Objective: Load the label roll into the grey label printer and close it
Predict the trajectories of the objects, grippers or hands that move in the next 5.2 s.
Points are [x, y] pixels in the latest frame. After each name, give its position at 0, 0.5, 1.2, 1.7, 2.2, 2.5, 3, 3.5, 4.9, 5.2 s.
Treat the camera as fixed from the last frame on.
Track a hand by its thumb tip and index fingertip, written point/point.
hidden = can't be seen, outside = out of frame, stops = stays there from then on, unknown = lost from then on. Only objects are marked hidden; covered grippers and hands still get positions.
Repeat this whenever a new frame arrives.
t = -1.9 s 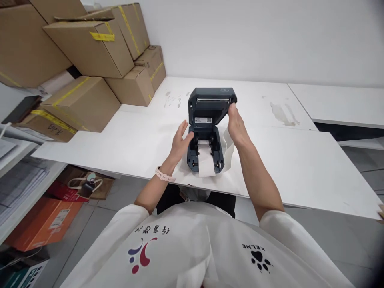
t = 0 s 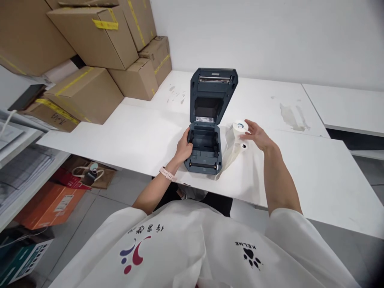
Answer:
grey label printer: [207, 126] [208, 126] [207, 126] [207, 127] [206, 127] [206, 135] [205, 145] stops
large white label roll: [239, 130] [219, 129] [194, 141] stops
left hand: [191, 145]/[189, 127] [192, 144]/[190, 127] [192, 145]/[190, 126] [193, 143]/[190, 127] [199, 165]/[186, 147] [176, 149]/[175, 141] [222, 142]/[222, 120] [224, 147]/[223, 131] [193, 161]/[184, 142] [196, 166]/[184, 145]
right hand: [239, 137]/[243, 124] [213, 143]/[210, 130] [196, 155]/[193, 143] [190, 167]/[190, 154] [247, 81]/[230, 81] [246, 107]/[221, 102] [213, 154]/[228, 136] [211, 155]/[223, 142] [205, 150]/[224, 133] [217, 150]/[224, 139]

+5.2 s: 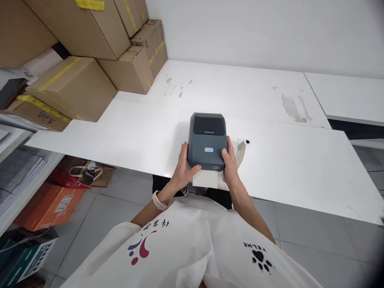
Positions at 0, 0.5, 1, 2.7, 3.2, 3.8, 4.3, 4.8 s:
grey label printer: [208, 142] [210, 135] [209, 118] stops
small white label roll: [246, 143] [246, 143] [246, 143] [246, 144] [209, 134] [203, 139] stops
left hand: [200, 163]/[186, 141] [188, 138]/[190, 122] [197, 142]/[192, 129] [194, 142]/[196, 131] [194, 142]/[196, 132] [195, 142]/[197, 131] [197, 140]/[195, 129] [201, 139]/[193, 128]
right hand: [222, 146]/[228, 133] [248, 116]/[244, 102] [242, 48]/[242, 36] [247, 147]/[246, 137] [214, 139]/[206, 133] [207, 159]/[199, 154] [201, 178]/[201, 159] [212, 167]/[203, 161]

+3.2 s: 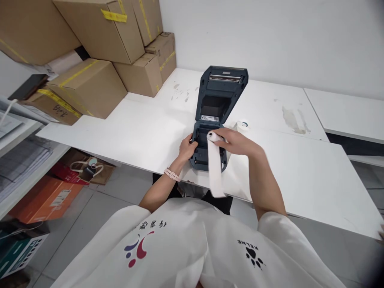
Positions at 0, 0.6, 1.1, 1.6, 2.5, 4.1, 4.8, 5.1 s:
grey label printer: [214, 124] [213, 124] [214, 123] [214, 123] [214, 137] [211, 143] [212, 142] [215, 136]
small white label roll: [212, 137] [206, 142] stops
left hand: [197, 144]/[200, 134] [198, 144]/[201, 134] [200, 142]/[198, 132] [204, 141]/[197, 131] [190, 158]/[188, 146] [202, 174]/[193, 184] [199, 160]/[191, 140] [195, 140]/[191, 120]
right hand: [217, 142]/[209, 136] [208, 160]/[201, 155] [202, 178]/[203, 160] [213, 169]/[205, 162] [242, 127]/[227, 122] [213, 151]/[231, 137] unknown

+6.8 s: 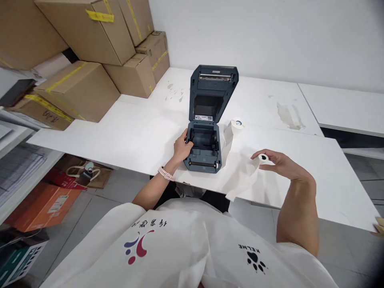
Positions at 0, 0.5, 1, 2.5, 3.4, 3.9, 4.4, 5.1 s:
grey label printer: [206, 124] [207, 125] [206, 127] [207, 123] [206, 125] [205, 130] [204, 144] [204, 144]
large white label roll: [237, 126] [237, 126] [241, 133] [202, 139] [202, 139] [202, 139] hidden hidden
small white label roll: [262, 159] [251, 147] stops
left hand: [190, 143]/[187, 128] [189, 144]/[187, 128] [189, 144]/[189, 127] [191, 142]/[189, 128] [195, 150]/[186, 138] [173, 150]/[176, 144] [213, 138]/[207, 117] [189, 172]/[189, 182]
right hand: [255, 164]/[252, 159] [261, 142]/[262, 127] [233, 131]/[234, 131] [191, 171]/[193, 156] [204, 155]/[204, 140] [245, 85]/[218, 93] [213, 151]/[220, 136] [212, 153]/[218, 139]

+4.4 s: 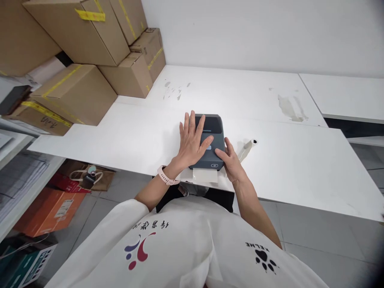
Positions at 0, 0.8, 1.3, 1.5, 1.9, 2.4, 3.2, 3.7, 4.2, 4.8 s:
grey label printer: [206, 142] [205, 142] [205, 142] [205, 143] [205, 142] [208, 136] [207, 121] stops
large white label roll: hidden hidden hidden hidden hidden hidden [202, 135] [242, 111] [239, 122] [237, 121]
left hand: [215, 136]/[207, 115] [192, 171]/[192, 181] [191, 169]/[189, 183] [183, 159]/[182, 149] [199, 164]/[184, 144] [186, 145]/[185, 128] [193, 143]/[193, 128] stops
right hand: [215, 149]/[222, 133] [214, 151]/[219, 137] [207, 149]/[224, 131] [207, 147]/[224, 129] [215, 148]/[224, 134] unknown

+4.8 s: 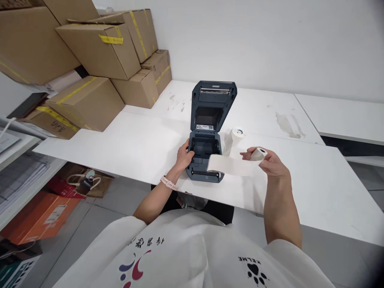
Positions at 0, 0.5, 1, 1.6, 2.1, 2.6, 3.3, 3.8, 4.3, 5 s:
grey label printer: [209, 134] [208, 133] [208, 133] [208, 132] [209, 131] [208, 132] [207, 152] stops
small white label roll: [259, 154] [201, 147] [203, 150] stops
left hand: [193, 153]/[195, 137] [193, 153]/[195, 138] [197, 151]/[195, 137] [200, 148]/[193, 136] [202, 151]/[193, 140] [202, 176]/[187, 156] [201, 158]/[188, 145] [201, 163]/[195, 150] [206, 181]/[201, 194] [189, 170]/[183, 152]
right hand: [252, 158]/[242, 150] [202, 149]/[197, 145] [203, 170]/[196, 163] [204, 172]/[198, 167] [205, 174]/[199, 169] unknown

